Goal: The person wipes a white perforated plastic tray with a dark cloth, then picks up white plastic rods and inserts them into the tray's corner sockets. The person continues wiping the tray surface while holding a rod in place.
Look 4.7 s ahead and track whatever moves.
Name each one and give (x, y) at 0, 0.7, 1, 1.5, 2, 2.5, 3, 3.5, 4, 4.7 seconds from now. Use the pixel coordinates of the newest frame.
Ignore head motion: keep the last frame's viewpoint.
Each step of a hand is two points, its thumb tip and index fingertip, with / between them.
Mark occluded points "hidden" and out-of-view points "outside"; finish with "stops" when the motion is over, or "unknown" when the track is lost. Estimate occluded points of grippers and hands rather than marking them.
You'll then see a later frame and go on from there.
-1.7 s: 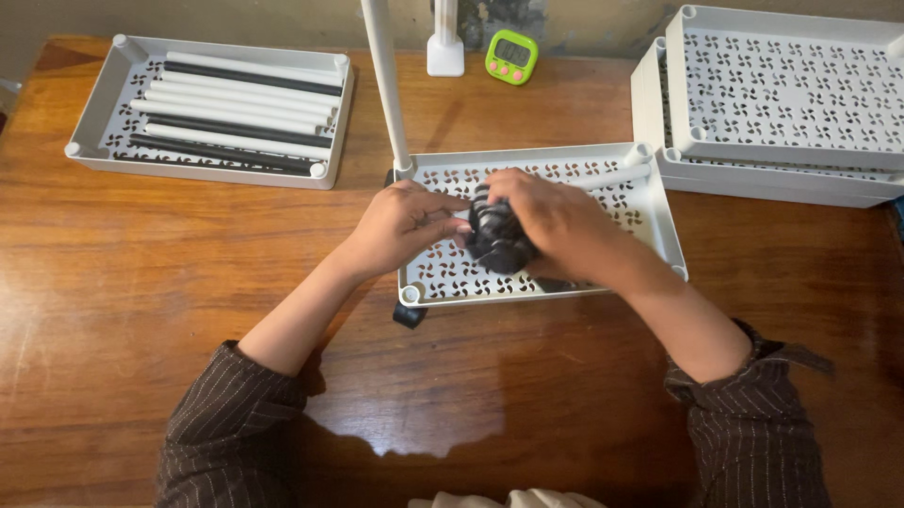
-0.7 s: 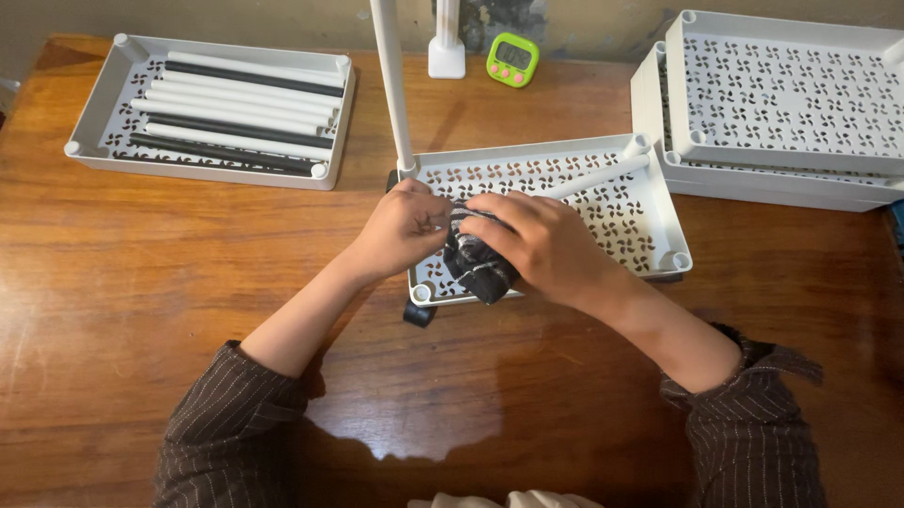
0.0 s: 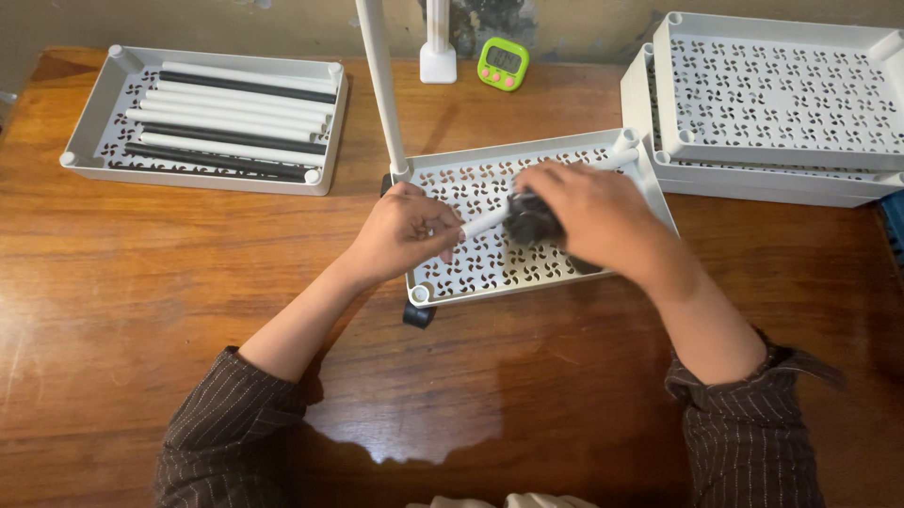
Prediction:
dark cloth: (537, 222) (505, 238) (493, 251) (492, 252) (543, 208) (569, 189) (561, 196) (486, 249) (555, 200) (575, 194)
left hand: (460, 236)/(460, 236) (460, 239)/(453, 233) (457, 241)/(452, 231) (455, 238)/(451, 223) (458, 222)/(457, 215) (461, 220)/(457, 216) (462, 224)/(459, 219) (451, 231)/(450, 222) (463, 227)/(454, 221) (456, 231)/(463, 212)
right hand: (556, 218)/(520, 188) (507, 248)/(468, 172) (504, 253)/(445, 187) (493, 235)/(445, 201) (530, 214)/(503, 167) (565, 203)/(556, 147) (553, 204)/(553, 163) (515, 232)/(469, 203) (564, 210)/(537, 169) (578, 204)/(575, 168)

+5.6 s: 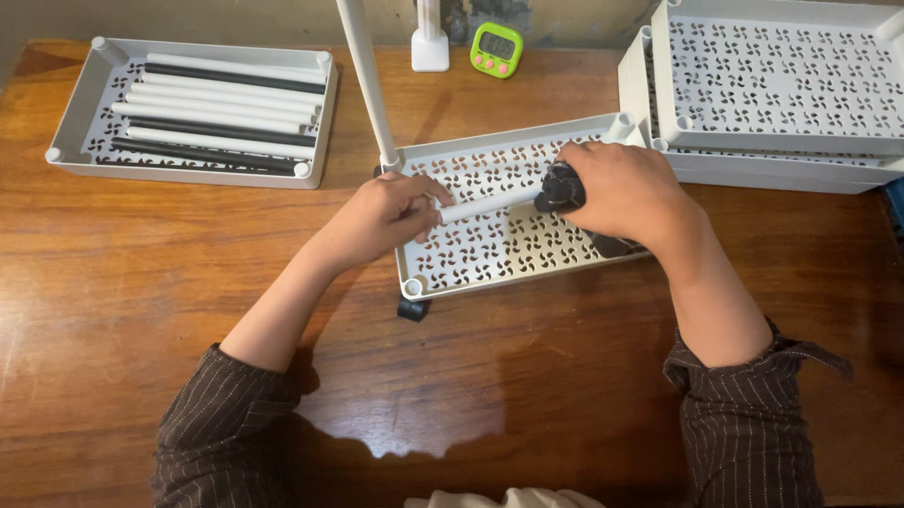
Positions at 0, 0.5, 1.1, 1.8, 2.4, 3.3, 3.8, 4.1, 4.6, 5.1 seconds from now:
dark cloth: (565, 192) (552, 209) (482, 260) (474, 257) (483, 255) (482, 232) (533, 202) (546, 196) (464, 249) (481, 220)
left hand: (435, 218)/(446, 201) (429, 219)/(442, 202) (432, 227)/(434, 223) (428, 223)/(425, 223) (430, 217)/(430, 218) (436, 219)/(433, 218) (434, 221)/(433, 220) (434, 221)/(434, 221) (431, 226)/(422, 226) (439, 229)/(428, 226)
right hand: (560, 205)/(572, 179) (553, 220)/(554, 177) (492, 248)/(450, 233) (470, 243)/(435, 236) (477, 249)/(445, 240) (494, 241)/(459, 196) (534, 215)/(516, 172) (554, 203)/(533, 165) (473, 244)/(443, 207) (477, 237)/(466, 191)

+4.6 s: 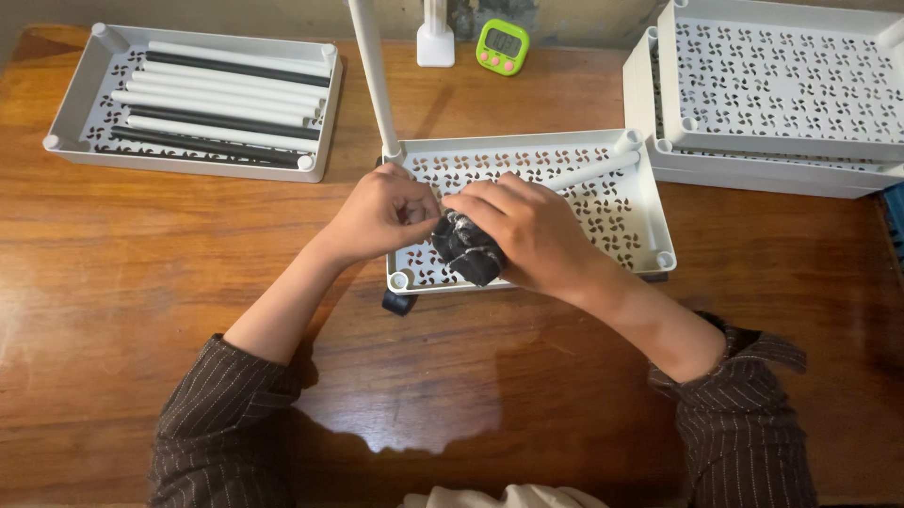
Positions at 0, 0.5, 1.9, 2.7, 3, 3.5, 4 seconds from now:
dark cloth: (470, 247) (487, 217) (475, 241) (566, 186) (476, 242) (482, 226) (562, 182)
right hand: (479, 242)/(450, 204) (483, 235)/(473, 188) (477, 246)/(452, 204) (584, 193)/(553, 155) (481, 219)/(462, 192) (499, 206)/(474, 181) (565, 189)/(560, 153)

